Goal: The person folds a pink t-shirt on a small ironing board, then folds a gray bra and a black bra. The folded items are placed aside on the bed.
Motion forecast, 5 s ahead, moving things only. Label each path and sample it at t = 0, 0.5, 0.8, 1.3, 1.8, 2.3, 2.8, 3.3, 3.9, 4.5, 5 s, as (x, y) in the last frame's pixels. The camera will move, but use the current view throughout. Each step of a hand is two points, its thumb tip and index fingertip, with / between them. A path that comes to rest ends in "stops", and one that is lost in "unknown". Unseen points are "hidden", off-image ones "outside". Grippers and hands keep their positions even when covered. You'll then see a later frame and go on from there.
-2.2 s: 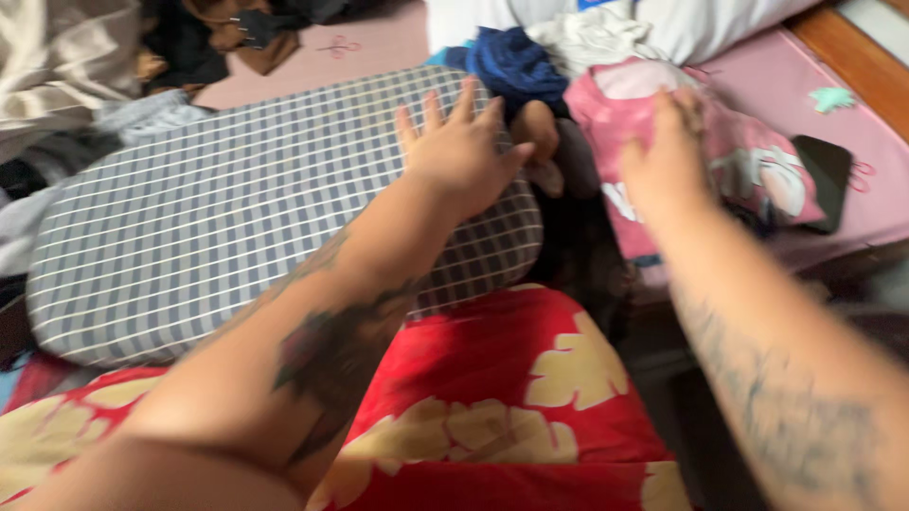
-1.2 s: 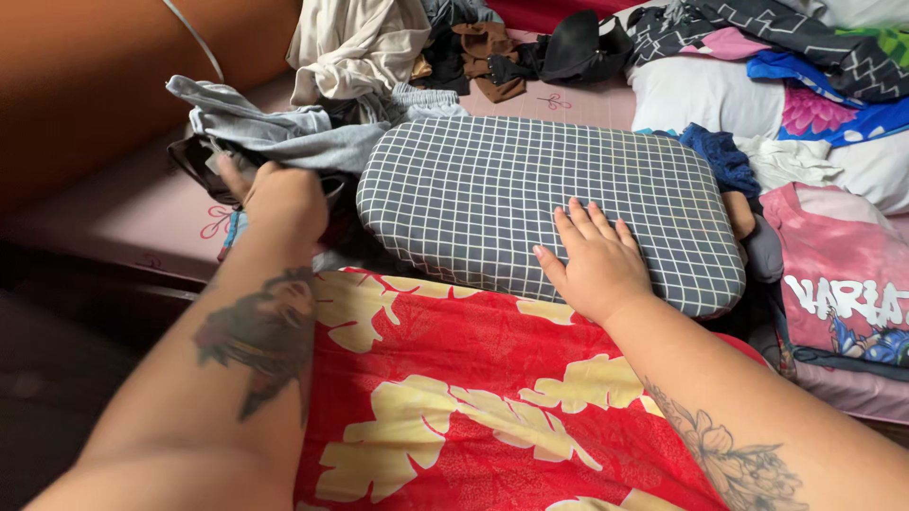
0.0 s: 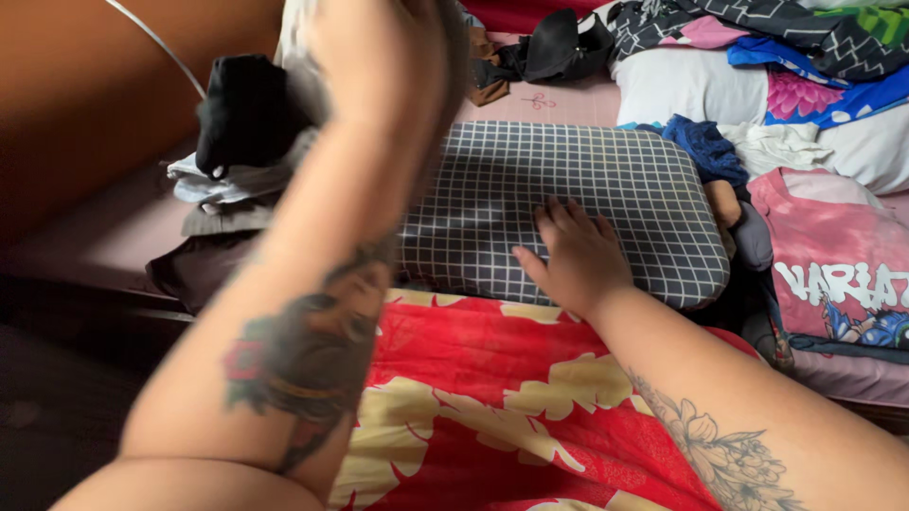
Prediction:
gray bra: (324, 163) (456, 165) (456, 152) (513, 181) (603, 167) (592, 159) (586, 172) (573, 172) (580, 155) (571, 168) (549, 166)
black padded bra: hidden (252, 117) (252, 117) (269, 114) (252, 152) (265, 187) stops
right hand: (516, 250)/(541, 203) (518, 255)/(578, 166) (557, 185)/(567, 159) (618, 189)/(616, 167) (710, 175)/(693, 172) (699, 194)/(723, 178) (769, 170)/(773, 165) (698, 236)/(717, 244) (693, 120)/(692, 103) (597, 263)/(581, 238) (620, 219)/(630, 223)

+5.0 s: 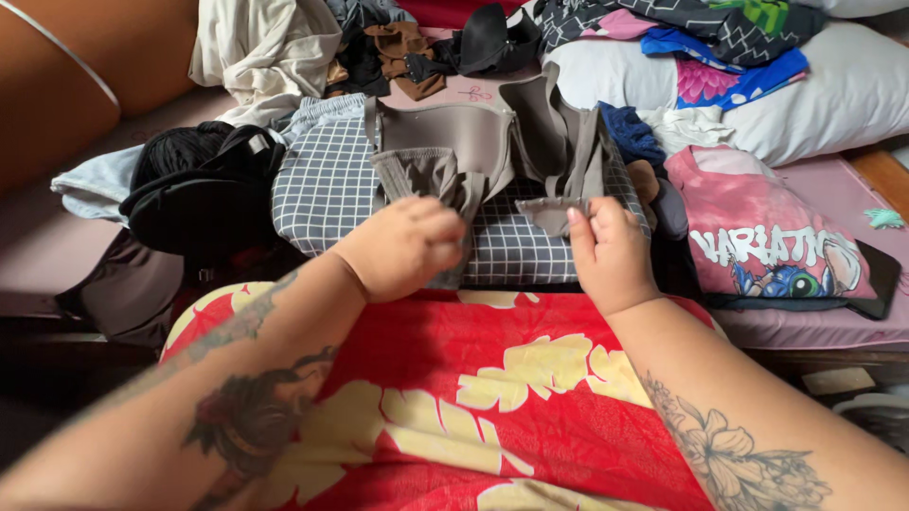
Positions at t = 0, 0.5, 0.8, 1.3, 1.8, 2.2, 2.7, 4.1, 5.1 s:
gray bra: (500, 159) (511, 156) (518, 154) (512, 166) (504, 169) (499, 167) (507, 165) stops
left hand: (437, 264)/(450, 255) (441, 275)/(466, 268) (476, 172)/(491, 176) (487, 226)/(489, 240) (467, 238)/(476, 235) (478, 256)/(480, 237) (473, 232)/(487, 215) (470, 241)/(472, 231) (480, 240)/(482, 215)
right hand: (573, 210)/(582, 214) (558, 224)/(575, 216) (556, 228)/(558, 218) (532, 231)/(541, 225) (551, 227)/(543, 202) (520, 244)/(522, 188) (533, 223)/(525, 205) (525, 296)/(516, 270) (520, 261)/(511, 247)

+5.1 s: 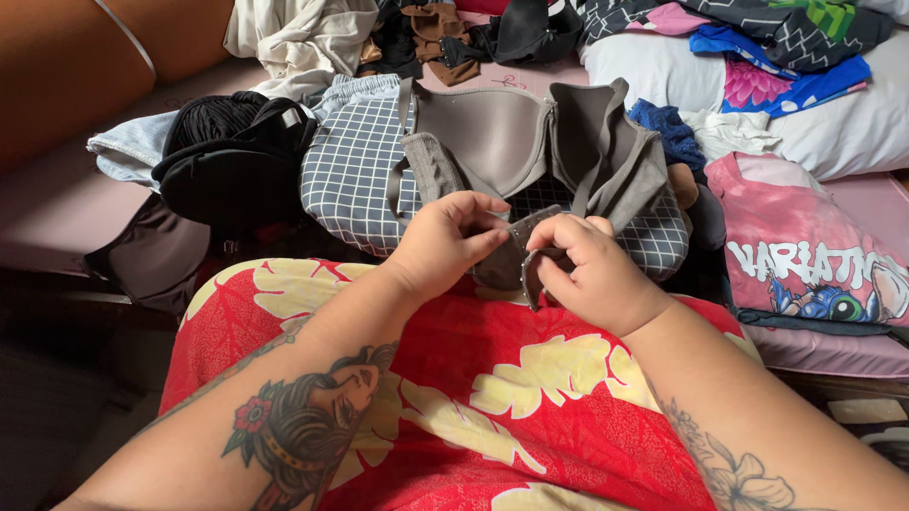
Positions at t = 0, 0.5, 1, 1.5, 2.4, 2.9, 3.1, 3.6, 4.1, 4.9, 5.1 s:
left hand: (502, 238)/(505, 212) (510, 251)/(518, 225) (507, 257)/(514, 231) (505, 256)/(511, 230) (509, 259)/(510, 233) (514, 237)/(510, 222) (518, 237)/(506, 229) (517, 235)/(514, 222) stops
right hand: (543, 262)/(534, 246) (540, 253)/(541, 241) (537, 253)/(541, 246) (542, 253)/(546, 246) (541, 251)/(545, 245) (540, 244)/(553, 224) (546, 235)/(557, 218) (543, 237)/(552, 229) (547, 239)/(549, 226) (541, 243)/(544, 234) (540, 244)/(546, 234)

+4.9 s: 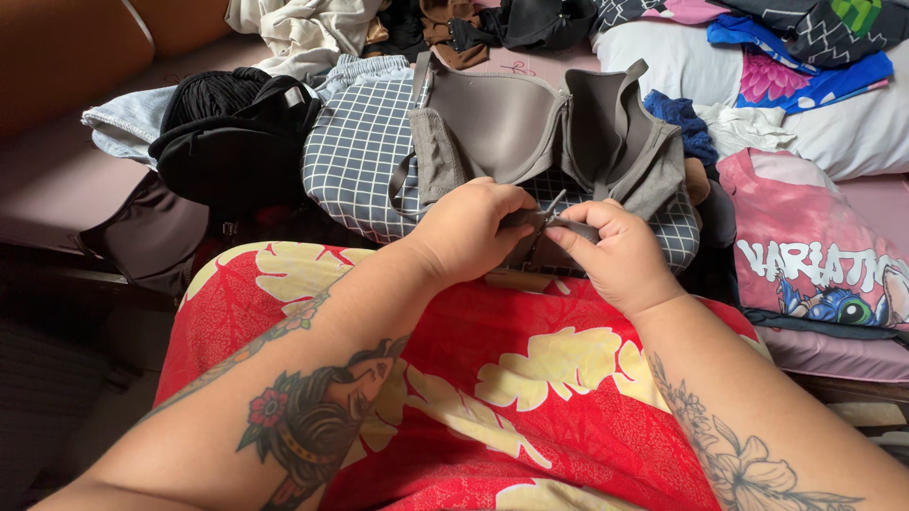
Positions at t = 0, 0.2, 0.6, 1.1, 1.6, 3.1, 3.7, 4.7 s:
left hand: (528, 229)/(528, 213) (526, 229)/(528, 212) (529, 253)/(510, 228) (524, 244)/(507, 224) (527, 242)/(511, 225) (517, 251)/(500, 217) (452, 218)/(425, 199) (432, 132)/(369, 111)
right hand: (552, 233)/(555, 225) (551, 235)/(556, 224) (554, 227)/(558, 217) (551, 239)/(559, 222) (547, 238)/(555, 221) (546, 252)/(548, 234) (642, 226)/(657, 212) (645, 184)/(715, 144)

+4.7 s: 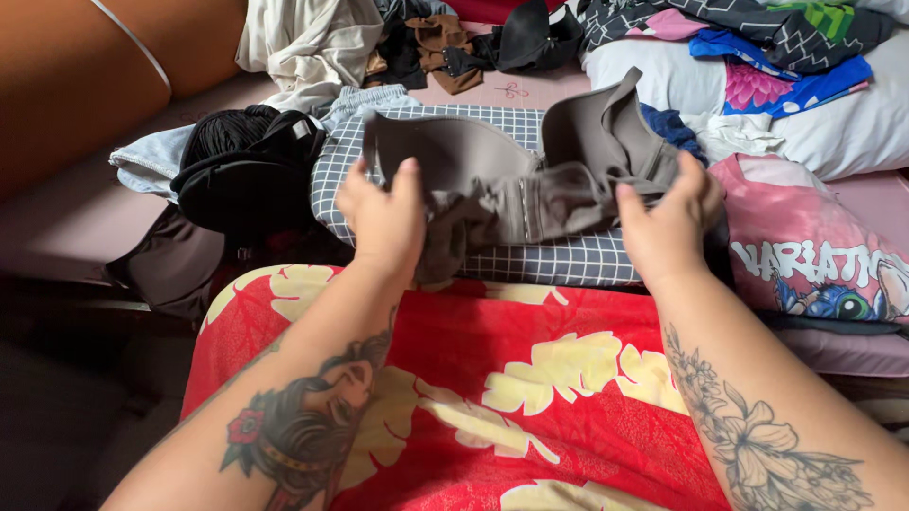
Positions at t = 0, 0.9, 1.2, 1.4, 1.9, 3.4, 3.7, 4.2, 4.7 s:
gray bra: (528, 177) (531, 203) (536, 205) (521, 193) (496, 176) (572, 179) (571, 190) (562, 196) (545, 194)
left hand: (419, 158)/(360, 142) (428, 169)/(371, 125) (414, 196)/(402, 197) (391, 181)/(376, 176) (373, 123)/(337, 116) (544, 157)/(523, 171) (535, 189)/(493, 202) (522, 195)/(491, 205) (500, 170)/(517, 185)
right hand: (631, 193)/(694, 152) (640, 215)/(657, 168) (559, 251)/(563, 228) (570, 195)/(575, 175) (493, 255)/(502, 193) (625, 186)/(611, 166) (610, 198)/(623, 185) (600, 212)/(655, 195) (602, 204)/(595, 196)

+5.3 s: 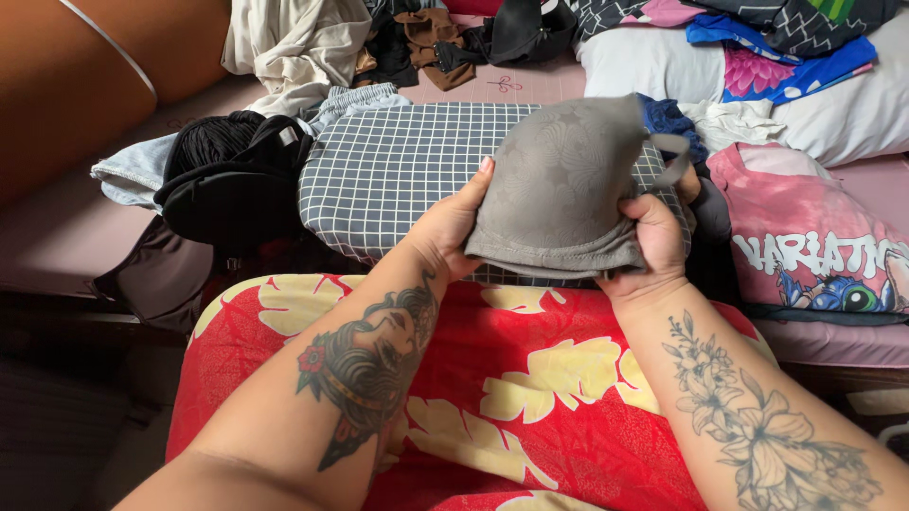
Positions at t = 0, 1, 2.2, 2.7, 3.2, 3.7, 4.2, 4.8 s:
gray bra: (561, 187) (572, 157) (519, 175) (475, 141) (541, 158) (573, 136) (710, 101) (690, 108)
left hand: (488, 158)/(528, 176) (508, 145)/(535, 154) (453, 159)/(483, 154) (442, 167)/(457, 145) (491, 177)/(501, 174) (522, 157)/(532, 163) (567, 208)/(540, 167) (562, 211)/(537, 168)
right hand: (625, 199)/(595, 169) (587, 204)/(574, 166) (568, 188)/(556, 173) (590, 178)/(511, 204) (582, 194)/(563, 187) (625, 182)/(603, 172) (721, 144)/(704, 129) (692, 137)/(683, 126)

